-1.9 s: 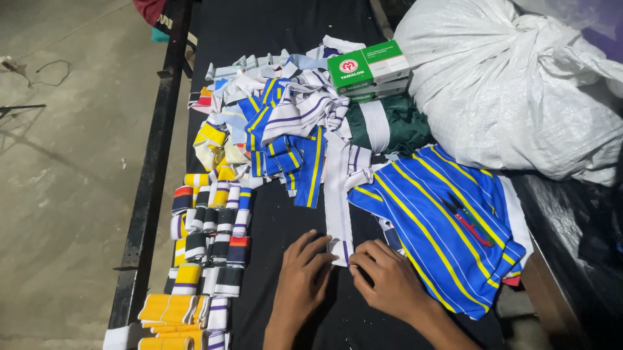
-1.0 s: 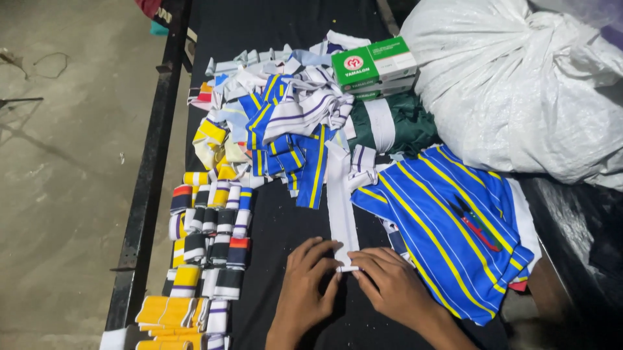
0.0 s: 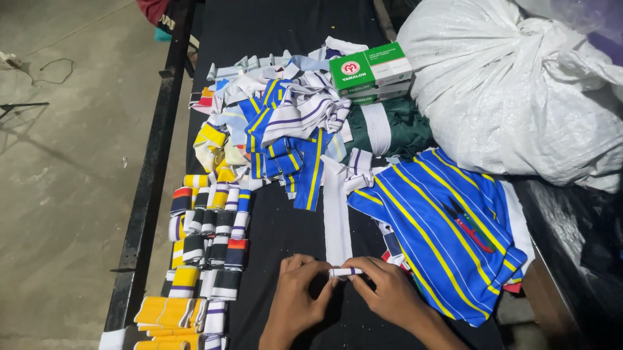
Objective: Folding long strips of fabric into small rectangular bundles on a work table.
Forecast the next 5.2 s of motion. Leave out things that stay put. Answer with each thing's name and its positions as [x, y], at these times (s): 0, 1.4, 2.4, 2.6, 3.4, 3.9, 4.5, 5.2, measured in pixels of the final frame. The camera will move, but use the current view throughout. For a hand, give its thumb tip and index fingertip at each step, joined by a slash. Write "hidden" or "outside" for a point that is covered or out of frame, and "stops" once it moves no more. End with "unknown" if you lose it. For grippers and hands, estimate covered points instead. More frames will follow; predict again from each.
left hand: [335, 280]/[335, 270] [319, 269]/[321, 260] [328, 276]/[327, 271] [330, 275]/[328, 269] [332, 273]/[325, 244] [324, 268]/[325, 247] [325, 268]/[327, 251] [324, 270]/[328, 251]
right hand: [352, 277]/[343, 269] [345, 286]/[343, 269] [347, 276]/[340, 270] [347, 271]/[339, 268] [345, 261]/[339, 251] [350, 258]/[346, 241] [357, 259]/[350, 245] [354, 269]/[347, 251]

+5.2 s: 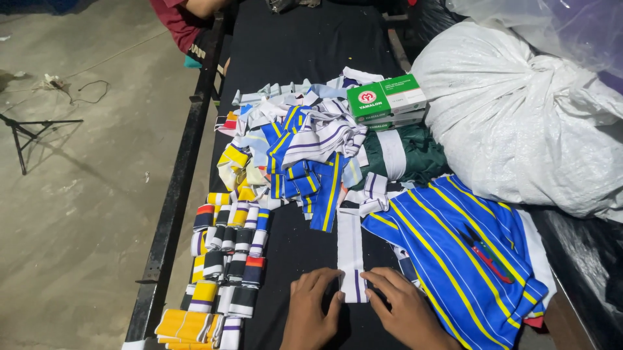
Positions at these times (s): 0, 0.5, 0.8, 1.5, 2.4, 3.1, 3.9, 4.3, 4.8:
white fabric strip with purple stripe: [350, 256] [350, 257] [351, 253] [351, 259] [350, 257] [351, 260] [354, 274] [352, 273] [355, 281]
left hand: [339, 293]/[343, 274] [340, 293]/[341, 274] [332, 302]/[345, 274] [344, 292]/[344, 271] [339, 284]/[335, 276] [331, 285]/[333, 278] [330, 285]/[334, 276] [327, 290]/[343, 267] [326, 290]/[344, 275]
right hand: [368, 294]/[362, 274] [358, 306]/[353, 289] [363, 292]/[360, 288] [363, 280]/[358, 275] [360, 291]/[358, 276] [358, 300]/[355, 297] [362, 286]/[358, 261] [358, 301]/[354, 293] [362, 306]/[360, 302]

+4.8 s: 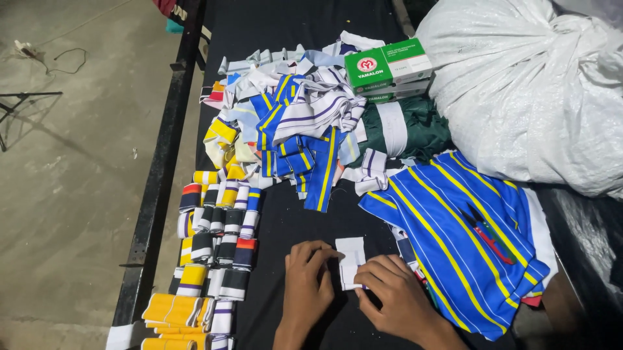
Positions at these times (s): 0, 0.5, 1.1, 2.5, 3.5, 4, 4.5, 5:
white fabric strip with purple stripe: [350, 262] [348, 269] [346, 259] [357, 283] [276, 205] [263, 197] stops
blue fabric strip with yellow stripe: [324, 171] [324, 171] [324, 171] [324, 171] [324, 171] [324, 171] [324, 161] [343, 190]
left hand: [320, 272]/[338, 256] [320, 274]/[335, 257] [321, 267]/[330, 242] [341, 278]/[353, 276] [310, 260]/[317, 261] [315, 260]/[322, 258] stops
right hand: [357, 288]/[355, 284] [353, 277]/[351, 276] [355, 271]/[351, 264] [372, 276]/[355, 270] [287, 199]/[281, 204] [268, 193]/[264, 179] [326, 191]/[324, 186] [350, 228]/[343, 223]

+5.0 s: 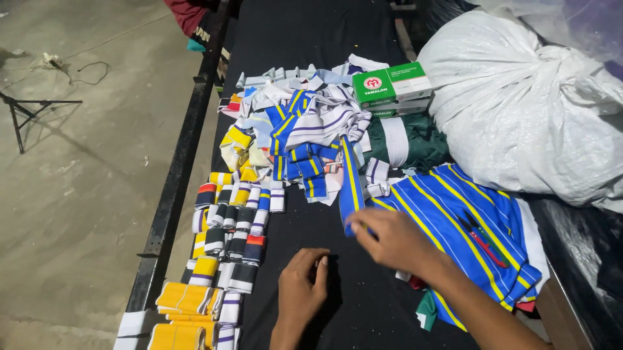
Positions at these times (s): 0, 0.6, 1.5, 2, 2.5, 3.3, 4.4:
blue fabric strip with yellow stripe: [350, 187] [383, 271] [396, 218] [407, 196] [377, 237] [368, 245] [364, 255]
left hand: [323, 259]/[330, 254] [374, 292]/[372, 278] [389, 302]/[387, 300] [380, 282]/[377, 287] [404, 341]/[422, 344] [381, 304]/[397, 285] [352, 260]/[359, 241]
right hand: [354, 226]/[348, 223] [396, 245]/[386, 238] [394, 141]/[388, 142] [432, 106]/[419, 103] [362, 154]/[358, 159] [374, 327]/[369, 304] [373, 344]/[368, 345]

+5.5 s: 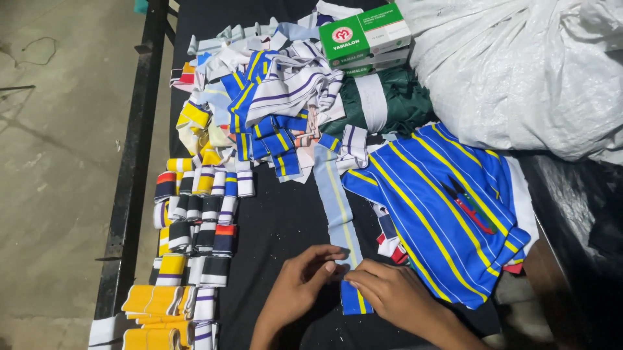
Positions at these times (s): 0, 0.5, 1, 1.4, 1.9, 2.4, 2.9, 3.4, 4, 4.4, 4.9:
blue fabric strip with yellow stripe: [341, 226] [342, 227] [343, 233] [342, 227] [340, 221] [340, 222] [339, 216] stops
left hand: [335, 263]/[344, 252] [333, 260]/[343, 251] [334, 261]/[344, 253] [331, 258]/[338, 249] [330, 257]/[336, 248] [360, 301]/[349, 270] [345, 280]/[348, 273] [337, 265]/[335, 239] [334, 270]/[333, 253] [342, 281]/[338, 268] [344, 279]/[343, 269]
right hand: [355, 285]/[345, 280] [359, 323]/[357, 305] [365, 332]/[365, 329] [355, 293]/[359, 294] [359, 276]/[348, 259] [361, 294]/[363, 292] [358, 277]/[357, 275] [355, 255]/[350, 238] [353, 271]/[348, 262] [357, 280]/[352, 273] [364, 278]/[357, 270]

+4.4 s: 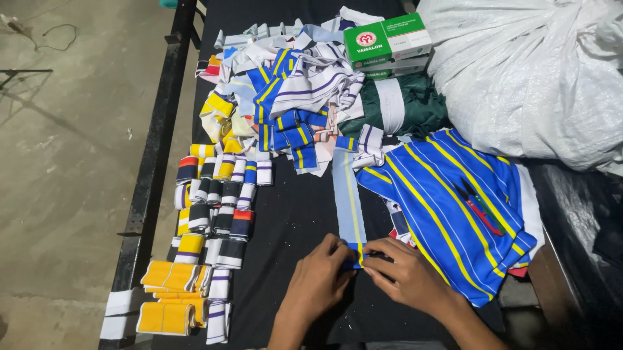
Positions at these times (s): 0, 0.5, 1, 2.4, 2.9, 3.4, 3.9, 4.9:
blue fabric strip with yellow stripe: [349, 208] [351, 206] [349, 214] [349, 213] [349, 219] [347, 215] [347, 213] [349, 221]
left hand: [352, 271]/[349, 258] [355, 269]/[354, 259] [347, 259]/[342, 233] [356, 278]/[355, 255] [341, 264]/[349, 255] [347, 251]/[345, 245] [345, 249]/[345, 238] [353, 256]/[351, 253]
right hand: [367, 271]/[362, 264] [373, 269]/[367, 261] [369, 253]/[363, 236] [366, 269]/[367, 265] [360, 276]/[356, 248] [363, 259]/[362, 225] [360, 265]/[357, 250] [367, 260]/[363, 249]

